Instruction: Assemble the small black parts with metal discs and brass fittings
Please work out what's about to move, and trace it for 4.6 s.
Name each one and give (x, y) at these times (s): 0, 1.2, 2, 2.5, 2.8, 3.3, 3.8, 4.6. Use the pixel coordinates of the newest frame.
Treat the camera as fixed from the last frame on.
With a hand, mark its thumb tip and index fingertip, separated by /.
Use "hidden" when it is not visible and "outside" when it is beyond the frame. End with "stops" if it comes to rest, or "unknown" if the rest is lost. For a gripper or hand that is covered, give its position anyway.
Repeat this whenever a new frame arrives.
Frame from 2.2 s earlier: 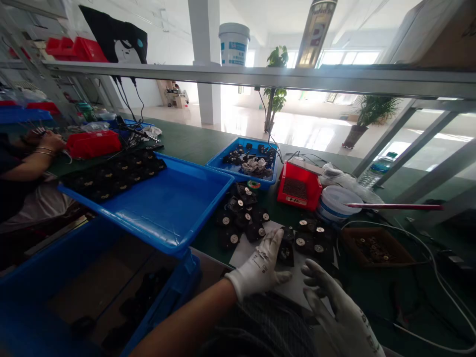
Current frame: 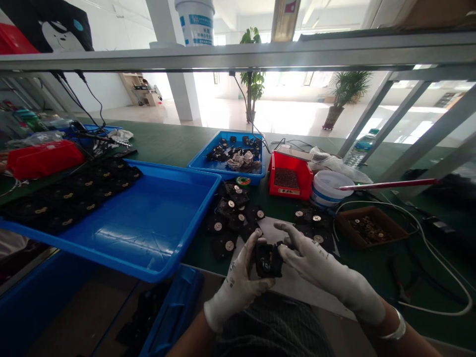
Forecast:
black square housing with metal disc: (269, 260) (275, 284) (278, 284) (286, 278) (270, 267) (266, 270) (272, 282) (274, 291)
small blue battery: hidden hidden (372, 294) (372, 294) (370, 287) (368, 280) (351, 285) (300, 300)
left hand: (273, 282)/(257, 233) (279, 321)/(269, 246) (268, 292)/(277, 261) (284, 291)/(285, 259) (264, 261)/(268, 252) (264, 266)/(264, 254) (280, 284)/(273, 259) (280, 297)/(279, 268)
right hand: (279, 249)/(273, 229) (277, 275)/(270, 259) (281, 290)/(268, 268) (286, 288)/(275, 271) (359, 277)/(353, 263) (366, 281)/(365, 276) unknown

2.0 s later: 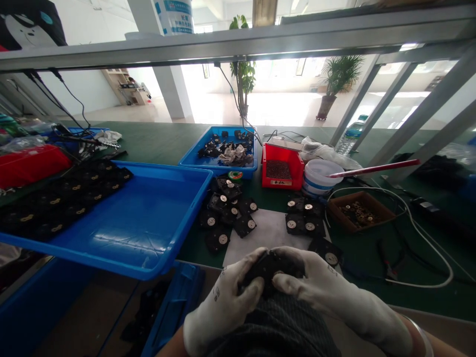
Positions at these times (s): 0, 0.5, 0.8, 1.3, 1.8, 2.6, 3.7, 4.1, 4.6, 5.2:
black square housing with metal disc: (269, 271) (277, 265) (262, 256) (257, 259) (264, 270) (266, 278) (266, 277) (264, 278) (269, 275) (270, 272)
small blue battery: (356, 275) (356, 275) (356, 268) (357, 261) (340, 267) (288, 283) (287, 282) (295, 274) (303, 269) (296, 264)
left hand: (260, 280)/(268, 250) (275, 277)/(276, 247) (254, 250)/(260, 242) (255, 255)/(256, 244) (270, 271)/(265, 249) (271, 283)/(271, 256) (273, 281)/(272, 256) (270, 290)/(278, 258) (264, 261)/(265, 252) (266, 265)/(267, 250)
right hand: (271, 276)/(259, 257) (276, 275)/(267, 259) (348, 259)/(343, 246) (355, 262)/(355, 258) unknown

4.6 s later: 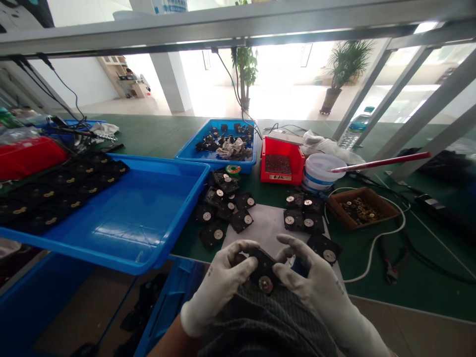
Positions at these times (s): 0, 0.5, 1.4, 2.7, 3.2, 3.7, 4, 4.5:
black square housing with metal disc: (263, 272) (265, 269) (263, 257) (262, 266) (267, 276) stops
small blue battery: (299, 266) (292, 261) (289, 250) (304, 271) (291, 284) stops
left hand: (259, 258)/(260, 247) (261, 262)/(263, 246) (260, 255)/(258, 235) (268, 270)/(262, 246) (278, 282)/(275, 255) (277, 284)/(274, 256) stops
right hand: (273, 261)/(274, 240) (274, 253)/(272, 244) (272, 246)/(271, 235) (304, 257)/(299, 270) (293, 257)/(285, 254) stops

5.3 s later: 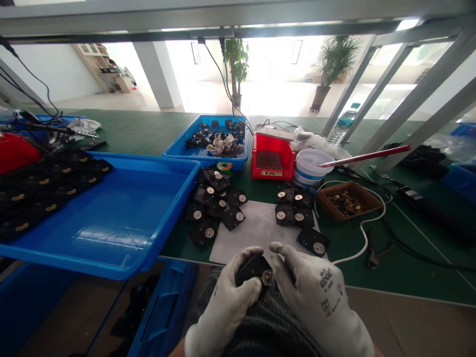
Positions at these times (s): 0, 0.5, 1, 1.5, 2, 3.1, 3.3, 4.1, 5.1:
black square housing with metal disc: (256, 273) (255, 271) (252, 266) stops
small blue battery: (277, 281) (275, 279) (280, 270) (273, 266) stops
left hand: (263, 279)/(263, 253) (260, 278)/(259, 252) (257, 270)/(255, 245) stops
right hand: (275, 254)/(272, 247) (275, 253)/(272, 247) (269, 277)/(273, 251) (275, 258)/(267, 262) (272, 256)/(266, 260) stops

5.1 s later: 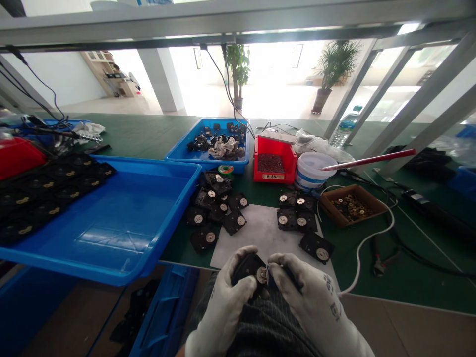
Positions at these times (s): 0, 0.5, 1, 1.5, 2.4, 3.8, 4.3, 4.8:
black square housing with metal disc: (251, 273) (252, 272) (261, 287) (254, 298) (258, 294) (252, 262) (241, 252) (236, 259)
small blue battery: (273, 276) (348, 234) (351, 285) (351, 285) (351, 285) hidden hidden hidden
black square part with metal disc: (286, 219) (286, 219) (286, 219) (286, 219) (286, 219) (281, 216) (268, 208) (261, 232)
left hand: (259, 277)/(255, 251) (255, 266)/(254, 245) (260, 305)/(259, 260) (257, 318)/(252, 269) (249, 270)/(282, 270) (250, 249)/(258, 240) (235, 248)/(246, 229) (219, 257)/(232, 239)
right hand: (275, 264)/(268, 264) (341, 228)/(340, 224) (248, 307)/(267, 285) (250, 299)/(275, 304) (259, 298)/(273, 300) (271, 198)/(281, 219) (269, 197)/(265, 213) (256, 233)/(261, 228)

